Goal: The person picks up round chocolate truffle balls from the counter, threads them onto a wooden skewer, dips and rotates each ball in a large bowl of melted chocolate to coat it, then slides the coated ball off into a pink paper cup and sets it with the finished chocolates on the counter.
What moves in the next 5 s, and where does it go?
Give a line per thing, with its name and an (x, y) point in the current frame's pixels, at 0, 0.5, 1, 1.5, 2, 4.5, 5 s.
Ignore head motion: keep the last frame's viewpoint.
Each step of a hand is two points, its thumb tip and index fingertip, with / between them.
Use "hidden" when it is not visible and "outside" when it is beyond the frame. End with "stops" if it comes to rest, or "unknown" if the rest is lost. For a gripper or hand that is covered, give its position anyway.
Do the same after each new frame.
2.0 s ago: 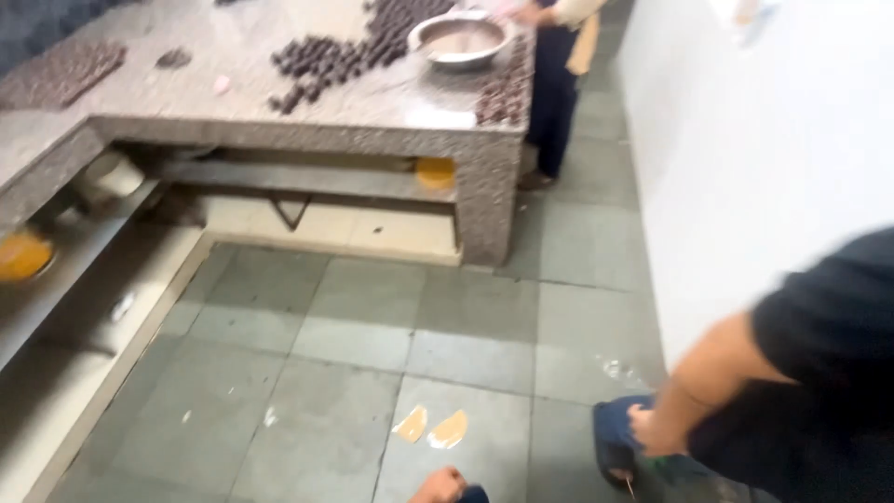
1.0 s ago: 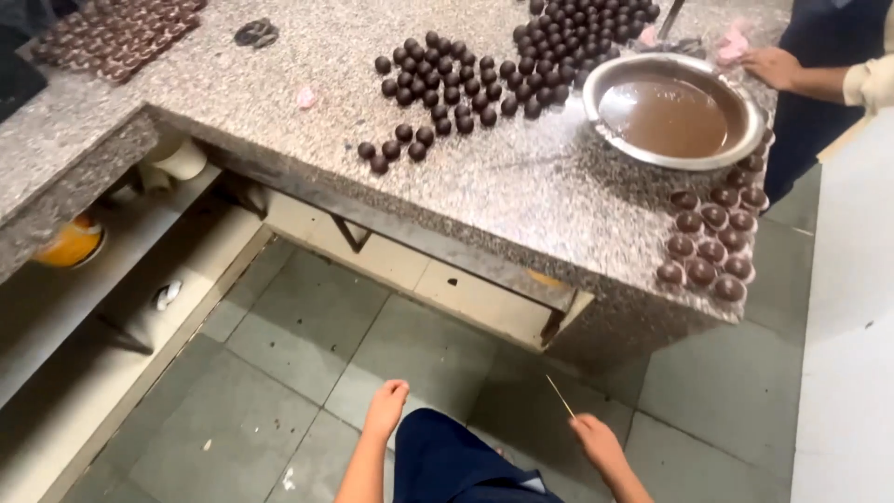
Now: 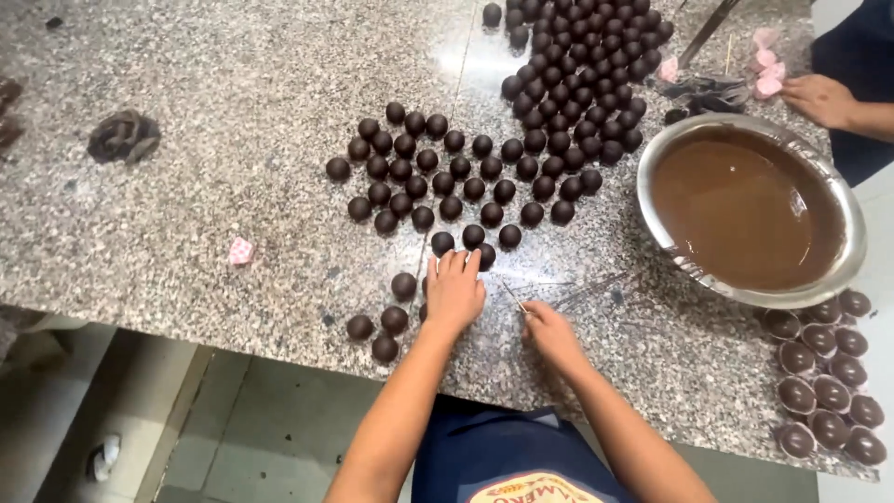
wooden skewer: (517, 300) (513, 290) (505, 278) (536, 298) (560, 306) (747, 233) (739, 231)
chocolate truffle ball: (483, 257) (483, 257) (486, 255) (523, 278) (548, 282) (721, 223) hidden
stack of pink paper cups: (240, 251) (240, 251) (240, 251) (240, 251) (260, 247) (348, 244) (348, 244)
left hand: (481, 283)/(474, 251) (482, 270)/(479, 237) (482, 269)/(479, 238) (305, 243)/(288, 232) (260, 254)/(240, 250) unknown
right hand: (527, 317)/(520, 307) (524, 305)/(516, 298) (514, 288)/(507, 283) (543, 312)/(536, 305) (568, 323)/(563, 314) (757, 251)/(756, 245) (755, 251)/(752, 245)

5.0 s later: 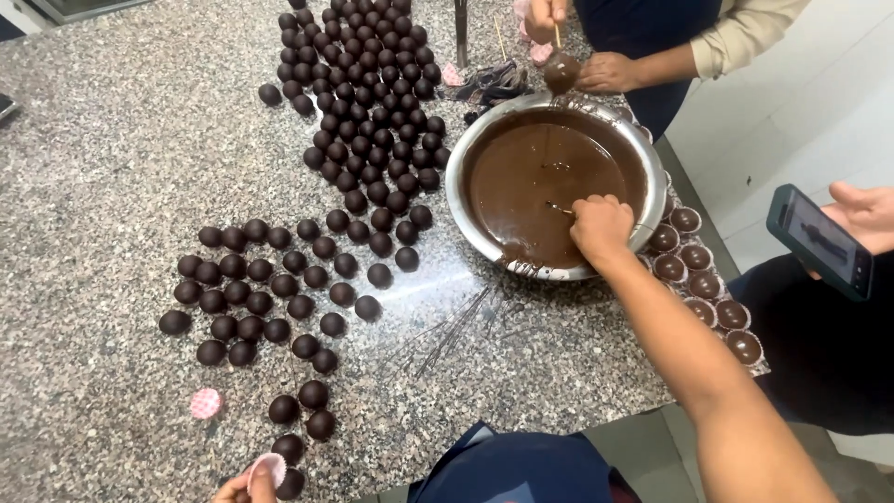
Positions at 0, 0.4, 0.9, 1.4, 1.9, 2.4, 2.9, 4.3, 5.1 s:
wooden skewer: (563, 210) (564, 210) (567, 208) (571, 210) (575, 213) (584, 215) (584, 220) (580, 227) (575, 237)
pink paper cup: hidden (280, 453) (288, 452) (292, 448) (294, 446) (297, 441) (301, 434) (373, 414) (379, 412)
right hand: (582, 223)/(579, 217) (584, 219)/(581, 215) (584, 222)/(582, 218) (586, 221)/(584, 216) (586, 220)/(589, 216) (599, 221)/(601, 220) (596, 228)/(598, 228) (589, 244)/(590, 238) (591, 247)/(589, 233)

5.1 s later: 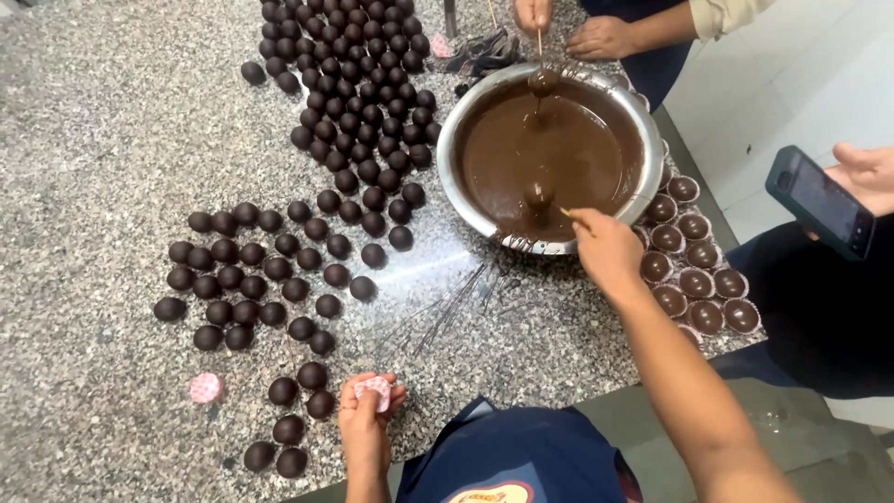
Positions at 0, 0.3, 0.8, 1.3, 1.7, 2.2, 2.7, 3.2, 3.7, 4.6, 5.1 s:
wooden skewer: (564, 211) (579, 196) (581, 197) (583, 197) (574, 206) (577, 202) (574, 201) (580, 204) (571, 221) (552, 223) (541, 233)
chocolate truffle ball: (538, 196) (551, 172) (554, 172) (556, 170) (547, 182) (550, 175) (549, 175) (556, 175) (542, 200) (529, 205) (513, 214)
pink paper cup: (373, 393) (375, 398) (377, 398) (373, 398) (376, 399) (384, 399) (380, 394) (387, 393) (386, 392) (399, 392) (413, 385)
left hand: (371, 388)/(373, 377) (371, 389)/(374, 379) (373, 390)/(375, 380) (370, 390)/(372, 381) (373, 391)/(374, 382) (380, 389)/(386, 377) (377, 391)/(386, 376) (384, 385)/(390, 370) (387, 387)/(391, 370) (395, 387)/(397, 361) (403, 376)/(411, 357)
right hand: (581, 220)/(579, 206) (586, 217)/(585, 202) (589, 218)/(587, 203) (592, 216)/(590, 201) (583, 225)/(582, 211) (585, 222)/(585, 206) (582, 223)/(583, 208) (587, 223)/(586, 208) (582, 230)/(581, 217) (566, 239)/(564, 226) (553, 245)/(551, 232)

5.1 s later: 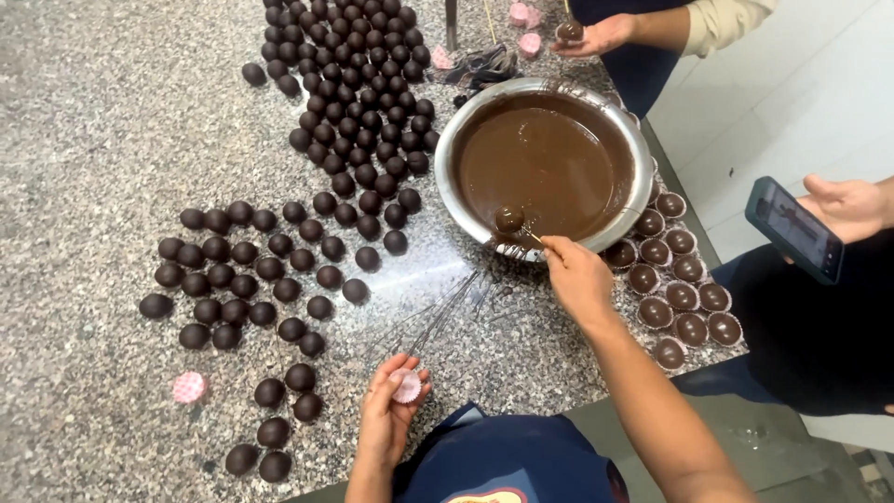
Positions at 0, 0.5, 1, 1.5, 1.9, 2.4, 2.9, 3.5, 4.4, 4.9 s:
wooden skewer: (536, 238) (533, 237) (524, 248) (515, 259) (471, 319) (461, 343) (463, 351) (501, 355) (515, 376) (400, 431)
chocolate truffle ball: (510, 218) (507, 220) (496, 230) (484, 241) (435, 309) (428, 338) (431, 341) (461, 343) (485, 363) (365, 424)
pink paper cup: (404, 386) (409, 386) (411, 384) (415, 371) (426, 342) (432, 341) (432, 345) (460, 348) (485, 367) (367, 428)
left hand: (394, 376)/(402, 357) (398, 371)/(409, 357) (400, 370)/(411, 356) (396, 355)/(413, 344) (390, 329)/(422, 318) (388, 325)/(424, 313) (396, 332)/(434, 318) (413, 328)/(451, 324) unknown

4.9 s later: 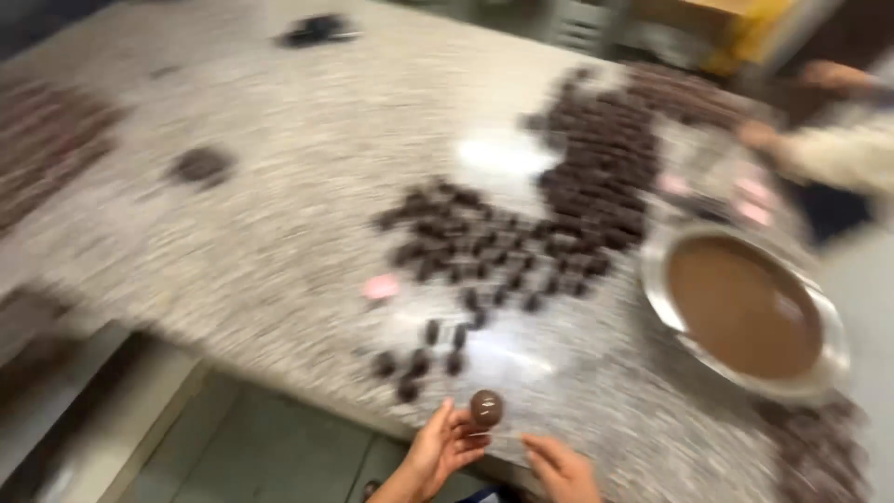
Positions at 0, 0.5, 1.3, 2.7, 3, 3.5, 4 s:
wooden skewer: (514, 435) (254, 375) (137, 209) (125, 128) stops
chocolate truffle ball: (486, 408) (222, 370) (116, 201) (108, 123) stops
pink paper cup: (486, 412) (223, 373) (116, 203) (109, 124) stops
left hand: (434, 398)/(469, 406) (158, 464)/(198, 444) (78, 252)/(105, 251) (103, 130)/(128, 126) (101, 129)/(125, 125) stops
right hand: (523, 457)/(517, 441) (273, 384)/(271, 376) (144, 217)/(149, 213) (126, 129)/(136, 130) (127, 132)/(135, 134) (130, 135)/(138, 134) (133, 137)/(142, 136)

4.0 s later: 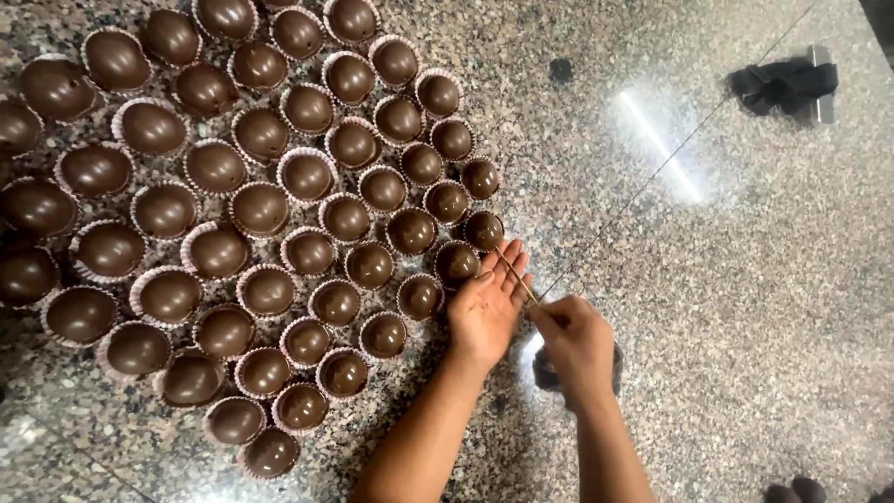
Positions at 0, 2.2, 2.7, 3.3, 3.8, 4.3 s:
wooden skewer: (518, 277) outside outside outside outside outside
left hand: (485, 275)/(506, 242) outside outside outside outside outside
right hand: (536, 312)/(545, 311) outside outside outside outside outside

